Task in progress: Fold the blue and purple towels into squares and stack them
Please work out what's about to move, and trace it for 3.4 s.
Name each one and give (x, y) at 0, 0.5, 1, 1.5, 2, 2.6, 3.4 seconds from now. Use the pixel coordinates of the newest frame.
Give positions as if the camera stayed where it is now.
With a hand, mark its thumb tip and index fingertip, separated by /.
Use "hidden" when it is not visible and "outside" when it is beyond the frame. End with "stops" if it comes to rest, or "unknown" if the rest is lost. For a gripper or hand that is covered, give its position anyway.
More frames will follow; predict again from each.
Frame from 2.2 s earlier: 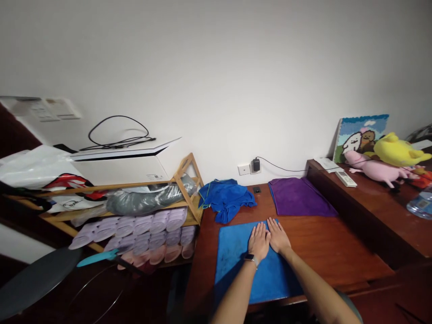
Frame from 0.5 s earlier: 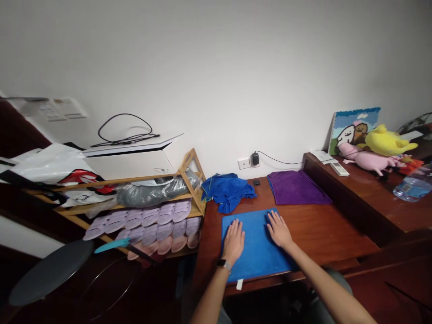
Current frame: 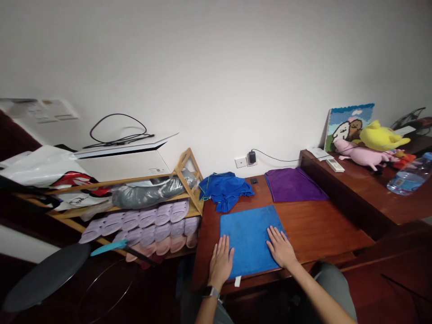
light blue stained towel: (252, 240) (252, 240) (252, 241) (255, 244) (302, 225) (290, 169) (292, 183)
left hand: (232, 248)/(229, 236) (230, 278)/(229, 264) (219, 281)/(227, 273) (219, 282)/(228, 273) (255, 189)/(258, 190) (273, 180)/(274, 182) (225, 201)/(224, 195)
right hand: (267, 241)/(267, 229) (281, 258)/(276, 251) (294, 265)/(287, 261) (307, 265)/(296, 258) (331, 183)/(325, 182) (322, 174)/(316, 173) (301, 228)/(299, 223)

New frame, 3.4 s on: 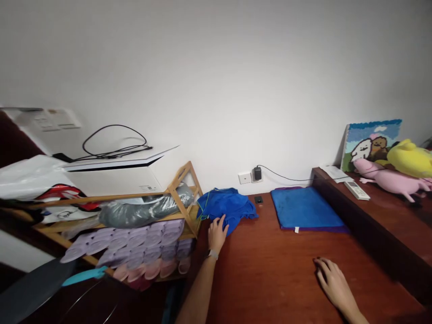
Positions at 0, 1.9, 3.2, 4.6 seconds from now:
royal blue towel: (228, 209) (233, 286) (265, 252) (269, 288)
left hand: (225, 224)/(225, 216) (184, 209)/(189, 202) (169, 280)/(177, 272) (209, 264)/(207, 250)
right hand: (317, 269)/(314, 261) outside (371, 279)/(360, 265) (307, 268)/(304, 255)

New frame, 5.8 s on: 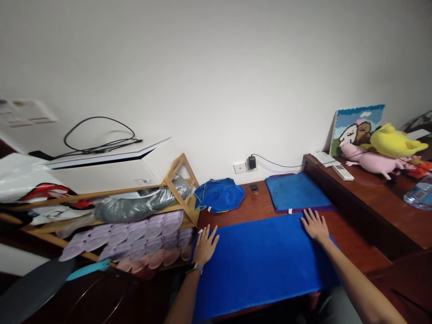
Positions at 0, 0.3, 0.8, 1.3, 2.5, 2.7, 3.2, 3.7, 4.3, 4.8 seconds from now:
left hand: (218, 236)/(215, 226) (228, 234)/(228, 223) (212, 240)/(210, 230) (248, 254)/(250, 240) (200, 291)/(197, 274) (198, 272)/(199, 260) (206, 241)/(206, 231) (206, 240)/(205, 230) (221, 237)/(221, 226) (221, 236)/(220, 226)
right hand: (301, 218)/(303, 210) (255, 235)/(253, 223) (307, 221)/(308, 212) (257, 256)/(254, 241) (295, 252)/(294, 238) (295, 242)/(296, 230) (265, 232)/(263, 221) (309, 222)/(310, 212) (248, 239)/(246, 226) (312, 222)/(314, 213)

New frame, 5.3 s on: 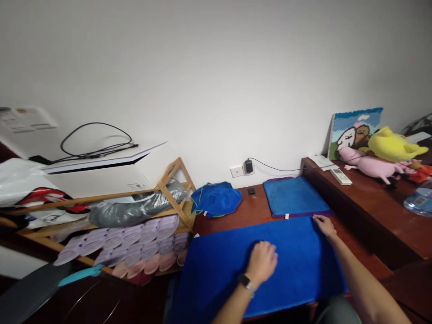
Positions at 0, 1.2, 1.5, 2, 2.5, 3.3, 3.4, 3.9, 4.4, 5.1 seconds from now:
royal blue towel: (261, 265) (240, 273) (224, 284) (226, 283) (218, 285) (194, 287) (199, 291) (220, 277) (266, 240) (240, 271)
left hand: (275, 256)/(275, 251) (222, 299)/(220, 295) outside outside outside (131, 281)/(142, 268) (137, 276)/(148, 264) (168, 245)/(174, 243) (219, 191)/(220, 188) (213, 248)/(216, 238)
right hand: (313, 216)/(313, 217) (227, 214)/(225, 216) (191, 246)/(189, 246) (193, 246)/(192, 248) (196, 236)/(191, 236) (242, 215)/(242, 214) (246, 217)/(247, 214) (271, 228)/(270, 223) (308, 215)/(298, 204) (245, 270)/(240, 266)

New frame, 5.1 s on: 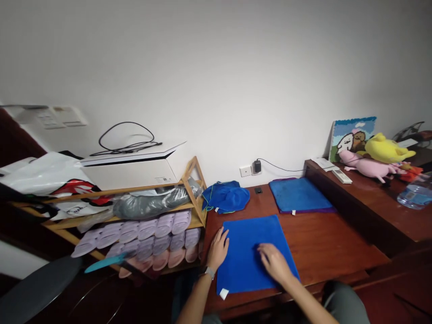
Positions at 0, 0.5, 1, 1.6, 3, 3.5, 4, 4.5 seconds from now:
left hand: (228, 238)/(229, 230) (234, 247)/(235, 234) (253, 229)/(252, 221) (238, 231)/(237, 221) (251, 255)/(250, 242) (252, 266)/(252, 249) (246, 269)/(244, 252) (238, 274)/(234, 257)
right hand: (260, 255)/(254, 253) (275, 240)/(274, 229) (266, 228)/(266, 219) (269, 226)/(269, 217) (269, 246)/(267, 234) (264, 256)/(263, 242) (273, 256)/(273, 241) (279, 262)/(281, 246)

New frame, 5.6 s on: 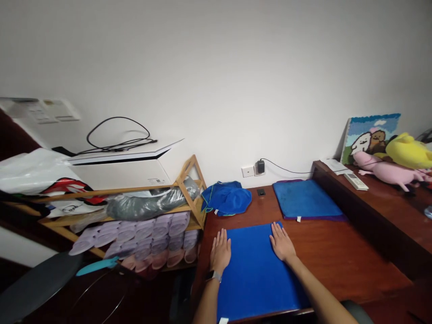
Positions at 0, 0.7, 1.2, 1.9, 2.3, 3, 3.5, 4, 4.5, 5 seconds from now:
left hand: (230, 239)/(228, 228) (254, 238)/(253, 226) (236, 238)/(234, 227) (237, 237)/(233, 227) (262, 247)/(261, 234) (237, 240)/(237, 229) (234, 236)/(231, 226) (258, 236)/(257, 223) (231, 237)/(228, 227) (268, 253)/(267, 237)
right hand: (270, 235)/(271, 224) (270, 235)/(271, 224) (271, 235)/(272, 224) (273, 233)/(277, 221) (270, 242)/(272, 229) (271, 230)/(273, 219) (272, 230)/(275, 219) (272, 230)/(274, 219) (272, 230)/(274, 219) (275, 246)/(276, 231)

